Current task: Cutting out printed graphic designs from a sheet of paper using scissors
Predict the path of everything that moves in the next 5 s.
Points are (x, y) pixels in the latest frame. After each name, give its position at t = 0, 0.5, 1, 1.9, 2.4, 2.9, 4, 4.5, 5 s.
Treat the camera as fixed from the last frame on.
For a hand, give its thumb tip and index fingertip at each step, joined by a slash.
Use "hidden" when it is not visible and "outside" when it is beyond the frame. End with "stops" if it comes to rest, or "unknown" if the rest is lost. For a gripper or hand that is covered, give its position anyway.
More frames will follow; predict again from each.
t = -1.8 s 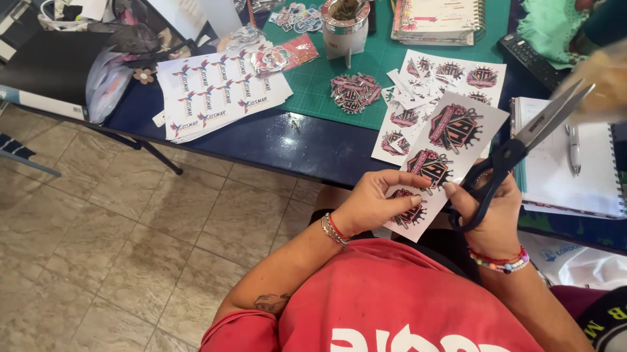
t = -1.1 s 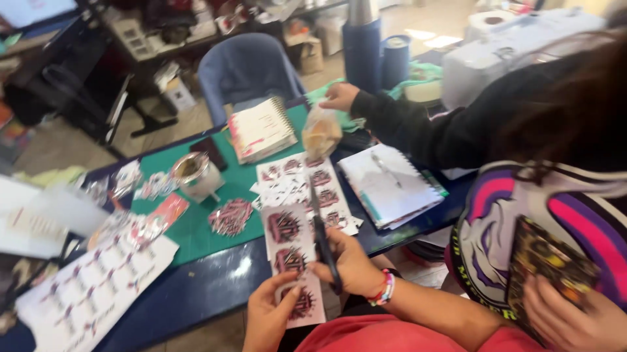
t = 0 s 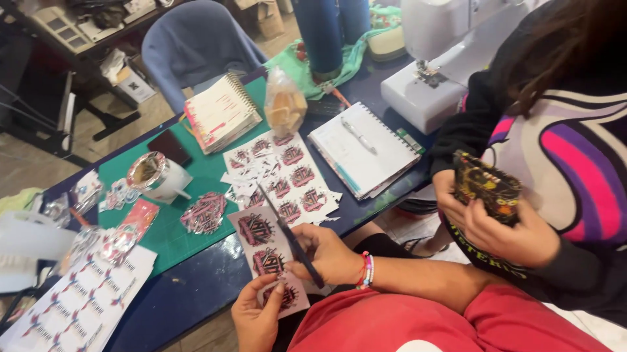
black-handled scissors: (293, 242) (294, 250) (301, 246) (298, 201) (290, 204) (303, 211) (318, 286) (326, 285) (329, 286)
strip of pink logo stickers: (267, 258) (267, 267) (272, 264) hidden hidden (235, 244) (260, 253) (264, 253) (273, 255)
left hand: (280, 285)/(275, 277) (289, 283)/(245, 262) (277, 279)/(268, 264) unknown
right hand: (286, 267)/(286, 245) (288, 269)/(285, 246) (288, 260)/(286, 236) (295, 227)/(296, 212) (296, 234)/(293, 209) (301, 237)/(294, 205) (348, 299)/(338, 301) (360, 300)/(343, 296) (360, 303)/(345, 298)

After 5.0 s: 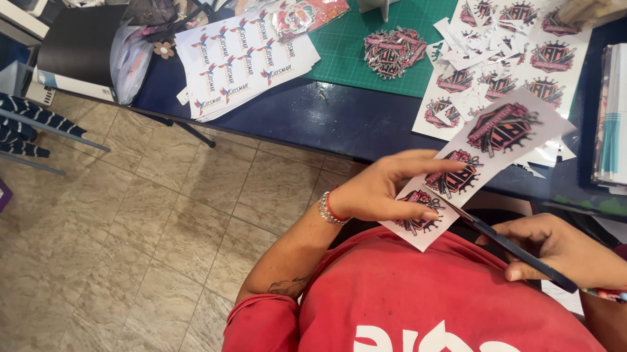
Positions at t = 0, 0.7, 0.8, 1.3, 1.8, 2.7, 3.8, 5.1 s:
black-handled scissors: (493, 235) (501, 222) (531, 223) (547, 210) (502, 189) (543, 115) (540, 93) (540, 93)
strip of pink logo stickers: (472, 161) (481, 158) (477, 139) (442, 99) stops
single square pink logo sticker: hidden hidden hidden (420, 150) (443, 191) (456, 170) (371, 124) (365, 123)
left hand: (436, 218)/(461, 165) (450, 194)/(475, 152) (451, 175)/(471, 135) (418, 142)/(423, 127) (458, 197)/(458, 181) (465, 155)/(451, 160) (354, 114)/(359, 111) (352, 111)/(357, 109)
right hand: (505, 274)/(478, 250) (493, 253)/(477, 229) (499, 242)/(486, 214) (514, 243)/(504, 201) (479, 218)/(484, 194) (509, 147)/(562, 130) (499, 158)/(507, 158) outside

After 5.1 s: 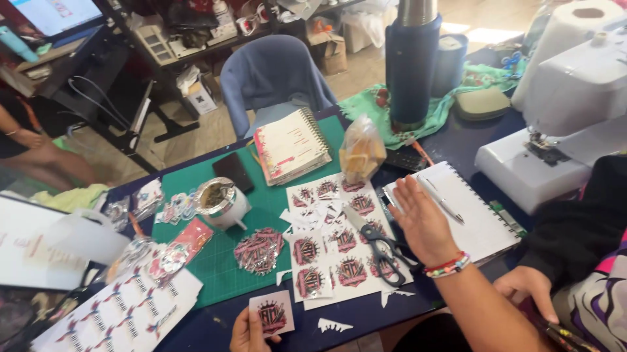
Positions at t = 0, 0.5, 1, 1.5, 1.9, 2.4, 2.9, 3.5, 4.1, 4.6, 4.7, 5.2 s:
single square pink logo sticker: (271, 314) (270, 310) (271, 309) (277, 309) (284, 304) (285, 307) (276, 312) (279, 307) (450, 290) (412, 278) (424, 282) (443, 298)
open white spiral notebook: (465, 215) (465, 215) (465, 215) (465, 215) (465, 215) (465, 215) (465, 215) (465, 215) (447, 210) (443, 216) (454, 216) (458, 213)
left hand: (253, 311)/(258, 305) (259, 310)/(256, 303) (260, 312)/(260, 304) (263, 312)/(264, 303) (267, 310)/(267, 300) (267, 313)/(269, 301) (263, 315)/(263, 307) (261, 309)/(261, 301) (444, 279)/(435, 274) (411, 260)/(409, 269) (422, 264)/(419, 274) (431, 282)/(441, 275)
right hand: (418, 189)/(407, 177) (430, 190)/(416, 184) (447, 191)/(419, 187) (352, 280)/(351, 240) (346, 280)/(349, 236) (347, 278)/(344, 224) (419, 247)/(433, 205) (375, 233)/(375, 201) (517, 247)/(508, 227) (489, 257)/(495, 229) (497, 253)/(502, 226) (474, 258)/(479, 228)

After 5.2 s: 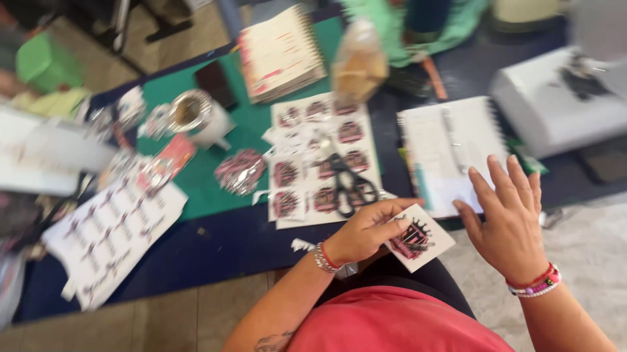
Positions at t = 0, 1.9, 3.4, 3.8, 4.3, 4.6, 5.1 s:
single square pink logo sticker: (417, 238) (130, 263) (360, 188) (309, 214) (316, 225) stops
yellow-green squeegee: hidden hidden (366, 117) (412, 146) (348, 231) (345, 230) (341, 195)
open white spiral notebook: (453, 154) (454, 171) (449, 150) stops
left hand: (406, 224)/(418, 218) outside (361, 203)/(372, 188) (345, 242)/(335, 217) (361, 275)/(346, 240) (360, 277)/(344, 239) (362, 280)/(344, 241)
right hand: (458, 203)/(472, 173) (404, 150)/(390, 125) (389, 114)/(384, 100) (408, 134)/(406, 129) (355, 232)/(343, 227) (352, 230)/(343, 225) (342, 203)/(342, 195)

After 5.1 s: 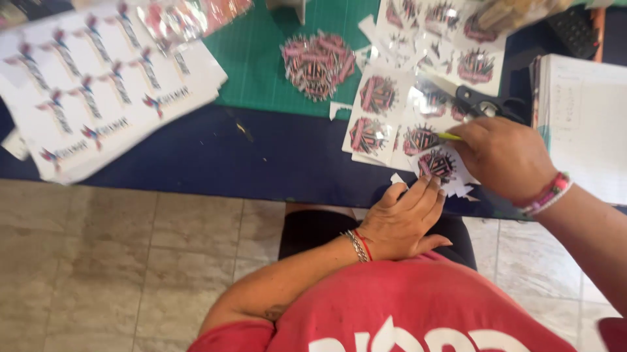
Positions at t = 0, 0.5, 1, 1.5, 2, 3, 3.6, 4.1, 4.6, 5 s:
single square pink logo sticker: (439, 167) (436, 166) (433, 160) (433, 158) (432, 162) (434, 166) (432, 157) (439, 164) (434, 155) (435, 156)
yellow-green squeegee: (451, 137) (445, 156) (446, 165) (440, 173) (437, 145) (439, 148) (438, 169) (459, 133) (436, 170) (430, 126)
left hand: (451, 239)/(441, 192) (450, 241)/(440, 190) (463, 249)/(452, 184) (448, 252)/(440, 185) (450, 249)/(439, 184) (449, 248)/(440, 185) (446, 247)/(439, 182) (449, 242)/(441, 181) (446, 238)/(438, 180) (444, 236)/(439, 179)
right hand: (451, 147)/(450, 136) (455, 157)/(449, 153) (451, 175)/(446, 160) (442, 176)/(439, 166) (429, 152)/(436, 144) (440, 154)/(436, 147) (443, 164)/(430, 161) (454, 145)/(446, 131) (448, 172)/(438, 166) (448, 136)/(444, 133)

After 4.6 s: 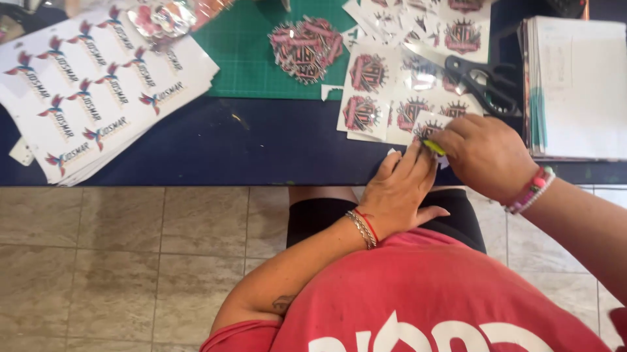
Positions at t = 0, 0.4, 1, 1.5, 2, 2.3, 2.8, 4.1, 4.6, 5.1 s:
black-handled scissors: (462, 73) (462, 73) (462, 73) (462, 73) (462, 73) (462, 73) (452, 69) (479, 221) (485, 242) (487, 241)
single square pink logo sticker: (429, 132) (430, 133) (426, 129) (422, 125) (421, 125) (426, 139) (389, 72) (456, 196) (489, 243) (502, 256)
yellow-green squeegee: (434, 148) (424, 105) (425, 121) (426, 145) (477, 137) (460, 128) (405, 72) stops
left hand: (448, 212)/(435, 155) (446, 210)/(435, 153) (405, 158)/(412, 96) (392, 142)/(406, 105) (433, 136)/(419, 105) (437, 142)/(430, 100) (387, 72)/(373, 69) (450, 217)/(441, 183) (481, 257)/(478, 227) (493, 270)/(492, 243)
right hand: (444, 146)/(434, 141) (441, 110)/(437, 108) (453, 117)/(427, 119) (444, 143)/(435, 146) (482, 175)/(465, 165) (503, 163)/(480, 155) (485, 103)/(487, 71) (535, 316)/(452, 232) outside/(459, 257) (537, 350)/(460, 266)

